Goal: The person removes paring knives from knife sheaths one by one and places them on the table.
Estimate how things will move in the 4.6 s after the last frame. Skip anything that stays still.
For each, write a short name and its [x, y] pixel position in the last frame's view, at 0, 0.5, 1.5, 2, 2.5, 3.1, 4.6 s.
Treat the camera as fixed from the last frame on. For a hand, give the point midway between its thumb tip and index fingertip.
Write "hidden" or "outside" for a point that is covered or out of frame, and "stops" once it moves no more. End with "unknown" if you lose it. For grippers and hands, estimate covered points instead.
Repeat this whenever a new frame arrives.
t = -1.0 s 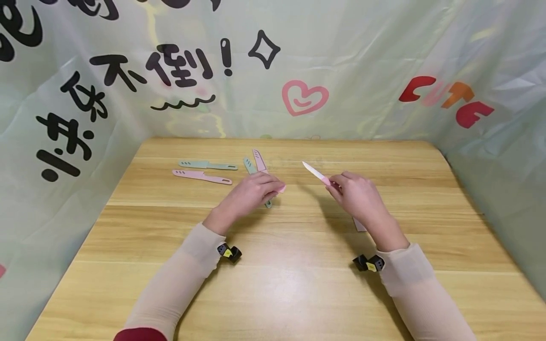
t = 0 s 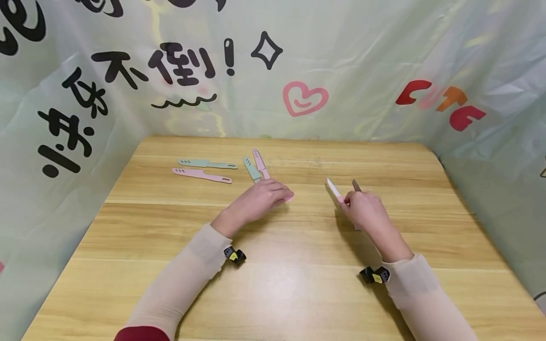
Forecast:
pink knife sheath: [284, 197] [288, 201] [315, 211] [328, 213] [335, 215] [337, 217] [336, 213]
left hand: [294, 200] [296, 203] [325, 214] [332, 215] [338, 218] [343, 226] [316, 211]
right hand: [348, 205] [351, 216] [349, 219] [354, 201] [353, 194] [351, 185] [316, 180]

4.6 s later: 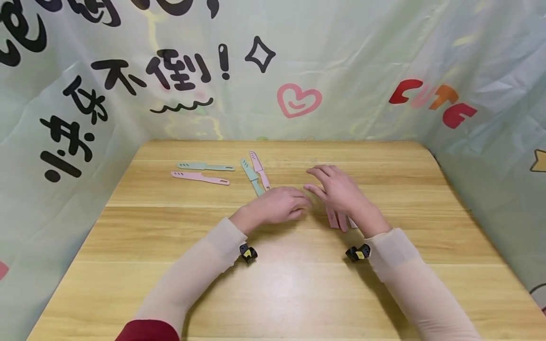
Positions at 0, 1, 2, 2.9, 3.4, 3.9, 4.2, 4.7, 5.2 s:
pink-handled paring knife: [262, 173] [262, 173] [262, 174] [268, 177] [269, 177] [273, 176] [273, 178] [276, 182] [277, 184]
pink knife sheath: [256, 162] [256, 162] [255, 160] [261, 171] [262, 174] [266, 175] [267, 177] [269, 181] [270, 184]
left hand: [312, 210] [266, 188] [262, 172] [272, 173] [270, 177] [275, 178] [275, 179] [277, 183] [277, 184]
right hand: [311, 179] [283, 183] [270, 185] [281, 184] [286, 183] [288, 181] [287, 181] [287, 184] [289, 186]

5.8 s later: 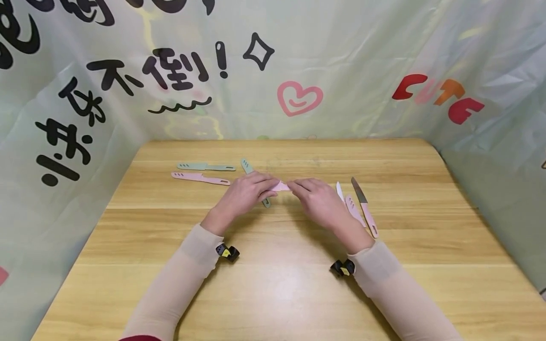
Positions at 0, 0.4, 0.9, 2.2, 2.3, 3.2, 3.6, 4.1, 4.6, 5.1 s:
pink-handled paring knife: [282, 187] [284, 191] [286, 192] [286, 191] [287, 190] [287, 189] [287, 188] [289, 188] stops
right hand: [296, 189] [298, 193] [300, 194] [301, 193] [301, 193] [302, 191] [303, 191] [304, 192] stops

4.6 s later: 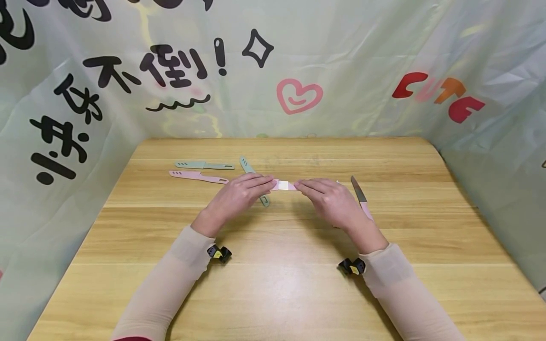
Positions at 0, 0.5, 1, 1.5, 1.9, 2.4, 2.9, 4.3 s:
pink-handled paring knife: [290, 186] [292, 187] [296, 186] [298, 186] [301, 184] [302, 183] [306, 181] [312, 174]
pink knife sheath: [274, 186] [273, 186] [271, 186] [268, 185] [267, 184] stops
right hand: [306, 190] [308, 191] [311, 191] [313, 190] [315, 189] [317, 186] [321, 184] [324, 178]

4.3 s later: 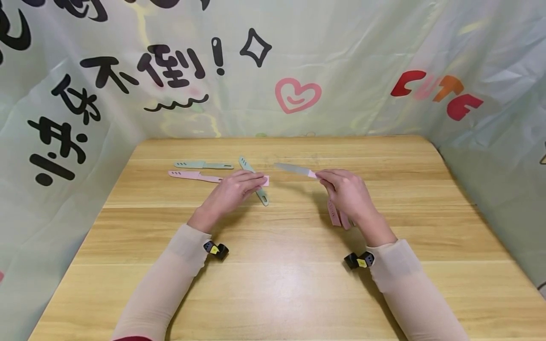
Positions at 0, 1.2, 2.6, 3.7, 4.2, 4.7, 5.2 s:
pink-handled paring knife: [311, 173] [314, 189] [313, 205] [322, 206] stops
pink knife sheath: [264, 181] [271, 190] [274, 193] [292, 199] [301, 208] [304, 213] [307, 211]
left hand: [267, 184] [275, 194] [277, 197] [300, 200] [309, 211] [314, 219] [317, 222]
right hand: [323, 178] [330, 191] [322, 210] [324, 212] [324, 213] [326, 216] [327, 217]

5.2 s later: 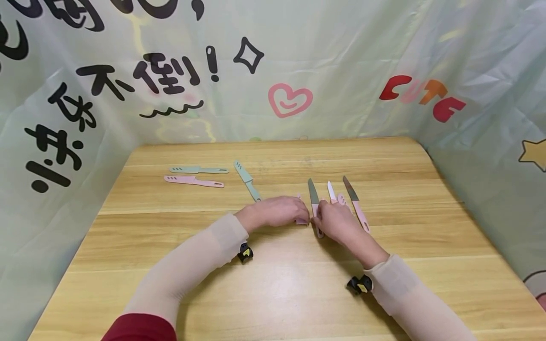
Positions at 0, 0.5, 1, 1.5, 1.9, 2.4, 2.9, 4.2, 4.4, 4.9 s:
left hand: [311, 223] [314, 227] [304, 217] [285, 205] [271, 199] [258, 187] [248, 179] [247, 175] [248, 178] [250, 183]
right hand: [321, 218] [322, 217] [321, 219] [320, 217] [307, 206] [282, 199] [266, 193] [265, 198] [268, 200] [273, 198]

